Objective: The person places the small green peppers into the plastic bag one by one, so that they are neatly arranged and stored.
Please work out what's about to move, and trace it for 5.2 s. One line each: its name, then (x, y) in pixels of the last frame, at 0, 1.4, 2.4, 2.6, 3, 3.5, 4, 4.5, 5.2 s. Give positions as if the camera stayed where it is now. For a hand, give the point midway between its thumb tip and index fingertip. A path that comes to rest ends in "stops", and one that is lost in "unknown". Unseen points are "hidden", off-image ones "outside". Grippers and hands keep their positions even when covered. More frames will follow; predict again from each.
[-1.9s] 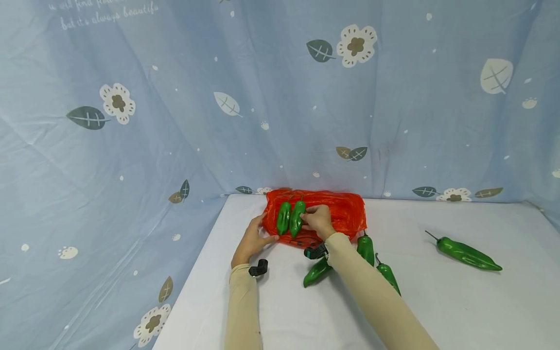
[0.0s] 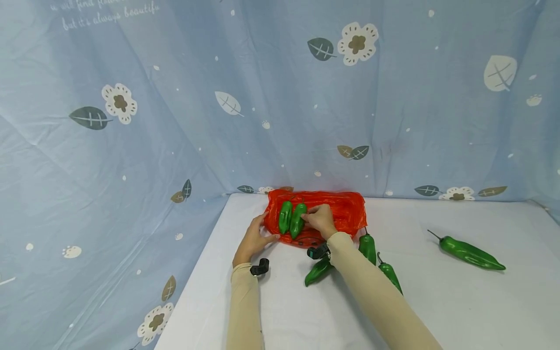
right hand: (303, 214) (322, 202) (403, 204) (420, 204) (447, 207) (467, 213) (485, 219) (493, 226) (483, 237)

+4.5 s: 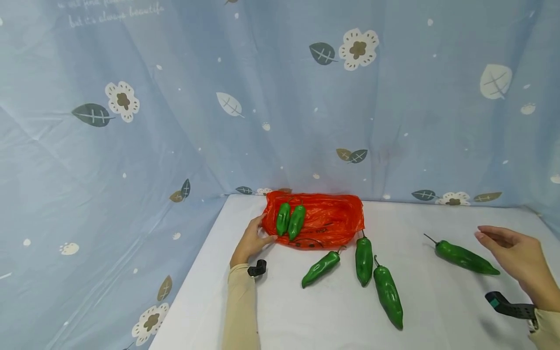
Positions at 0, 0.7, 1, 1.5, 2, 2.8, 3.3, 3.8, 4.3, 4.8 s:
small green pepper: (465, 258) (465, 258) (464, 257) (464, 257) (463, 258) (462, 260) (462, 263) (463, 262) (460, 255) (451, 248)
right hand: (487, 231) (478, 242) (474, 246) (473, 250) (473, 254) (472, 260) (476, 264) (475, 263) (473, 256) (463, 246)

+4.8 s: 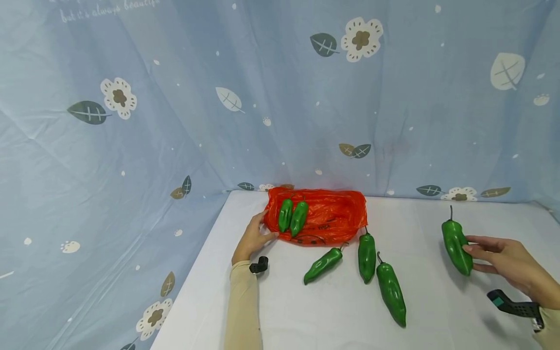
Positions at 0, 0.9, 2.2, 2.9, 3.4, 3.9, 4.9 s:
small green pepper: (457, 247) (435, 234) (401, 219) (376, 209) (357, 206) (346, 206) (327, 207)
right hand: (470, 243) (447, 230) (408, 215) (382, 205) (361, 203) (351, 203) (330, 203)

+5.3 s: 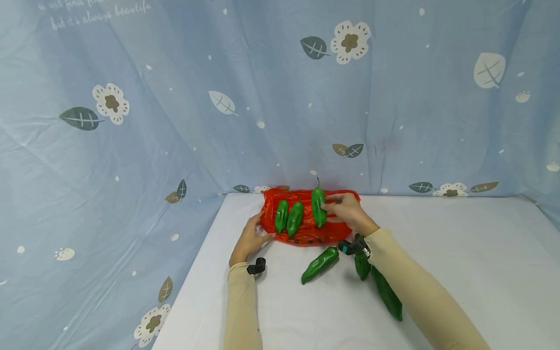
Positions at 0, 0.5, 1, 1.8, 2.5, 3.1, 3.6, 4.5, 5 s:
small green pepper: (318, 207) (315, 209) (314, 212) (310, 216) (310, 217) (310, 219) stops
right hand: (322, 204) (319, 205) (316, 209) (313, 213) (313, 215) (313, 217) stops

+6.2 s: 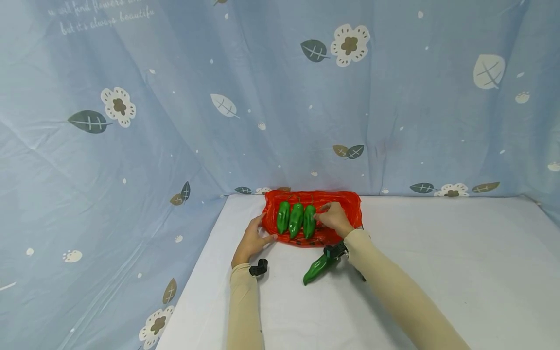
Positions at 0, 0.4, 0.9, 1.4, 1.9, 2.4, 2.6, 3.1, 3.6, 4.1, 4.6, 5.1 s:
right hand: (317, 214) (319, 206) (324, 203) (331, 202) (350, 206) (369, 210) (376, 213) (390, 227) (398, 237) (397, 250) (393, 256) (392, 258)

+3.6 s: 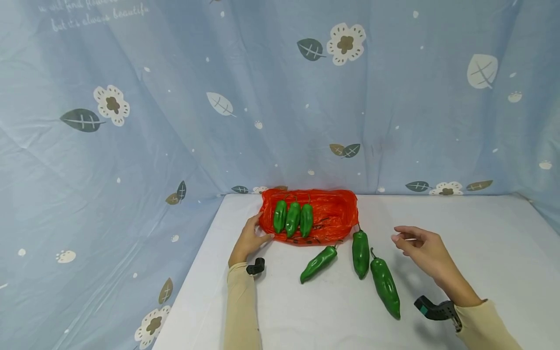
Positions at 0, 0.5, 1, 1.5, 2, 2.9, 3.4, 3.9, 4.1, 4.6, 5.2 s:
small green pepper: (385, 287) (385, 287) (385, 287) (385, 287) (385, 287) (383, 285) (383, 287) (383, 287) (383, 287) (386, 284) (386, 272)
right hand: (394, 235) (393, 248) (389, 254) (388, 256) (387, 260) (385, 272) (385, 275) (386, 276) (386, 276) (389, 273) (393, 262)

